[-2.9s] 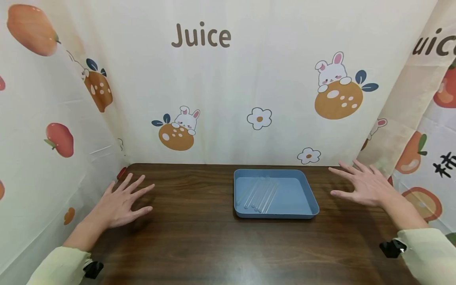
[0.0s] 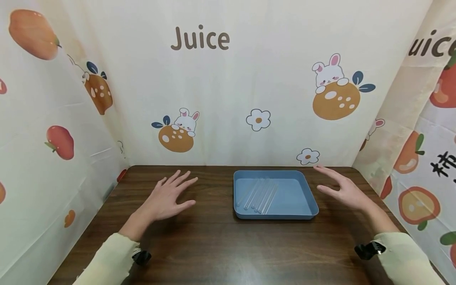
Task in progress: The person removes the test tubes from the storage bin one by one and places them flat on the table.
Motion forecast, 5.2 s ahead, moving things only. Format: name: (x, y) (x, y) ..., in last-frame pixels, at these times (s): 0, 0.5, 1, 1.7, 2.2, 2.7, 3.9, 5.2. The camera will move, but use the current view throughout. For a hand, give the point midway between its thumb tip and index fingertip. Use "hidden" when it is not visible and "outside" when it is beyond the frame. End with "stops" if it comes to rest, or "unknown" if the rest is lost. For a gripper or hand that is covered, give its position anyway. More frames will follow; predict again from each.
right hand: (318, 177) (312, 181) (309, 186) stops

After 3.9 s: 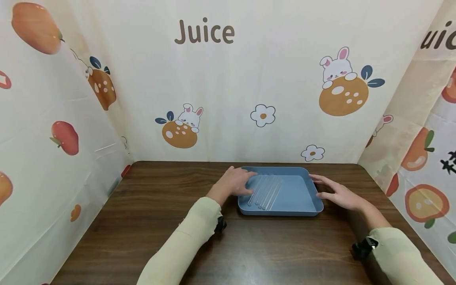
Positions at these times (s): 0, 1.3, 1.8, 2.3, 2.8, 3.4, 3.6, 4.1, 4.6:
clear glass test tube: (251, 189) (251, 188) (251, 187) (252, 184) (253, 180) (253, 178) (252, 179) (248, 180) (241, 178)
left hand: (256, 183) (255, 186) (255, 186) (255, 182) (255, 179) (254, 179) (253, 179) (248, 180) (241, 180)

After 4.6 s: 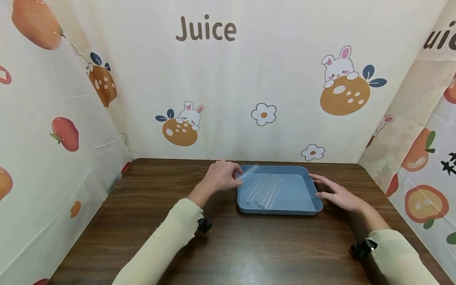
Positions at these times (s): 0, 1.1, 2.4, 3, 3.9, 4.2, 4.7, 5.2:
clear glass test tube: (241, 177) (203, 179) (158, 174) (141, 180) (136, 191) stops
left hand: (241, 179) (201, 181) (155, 177) (139, 183) (133, 192) stops

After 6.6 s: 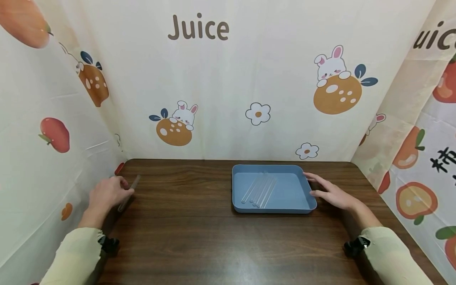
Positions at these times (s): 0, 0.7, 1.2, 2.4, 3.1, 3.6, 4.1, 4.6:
left hand: (125, 192) (148, 182) (168, 179) (207, 178) (230, 175) (241, 172) (250, 171) (254, 175)

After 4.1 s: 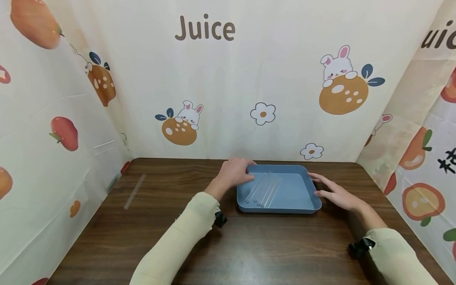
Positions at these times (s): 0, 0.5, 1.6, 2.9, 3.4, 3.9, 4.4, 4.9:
clear glass test tube: (255, 188) (255, 188) (255, 188) (255, 187) (256, 184) (256, 179) (256, 181) (248, 182)
left hand: (254, 171) (259, 174) (260, 182) (260, 186) (262, 182) (263, 177) (261, 178) (253, 178)

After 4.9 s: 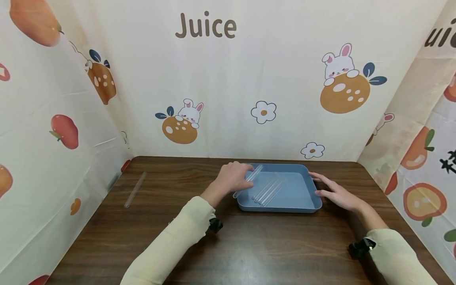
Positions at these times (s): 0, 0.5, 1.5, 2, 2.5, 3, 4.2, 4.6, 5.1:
clear glass test tube: (248, 181) (235, 181) (206, 182) (192, 183) (180, 184) (163, 186) (153, 191) stops
left hand: (253, 177) (240, 177) (209, 177) (195, 178) (181, 179) (165, 181) (153, 187) stops

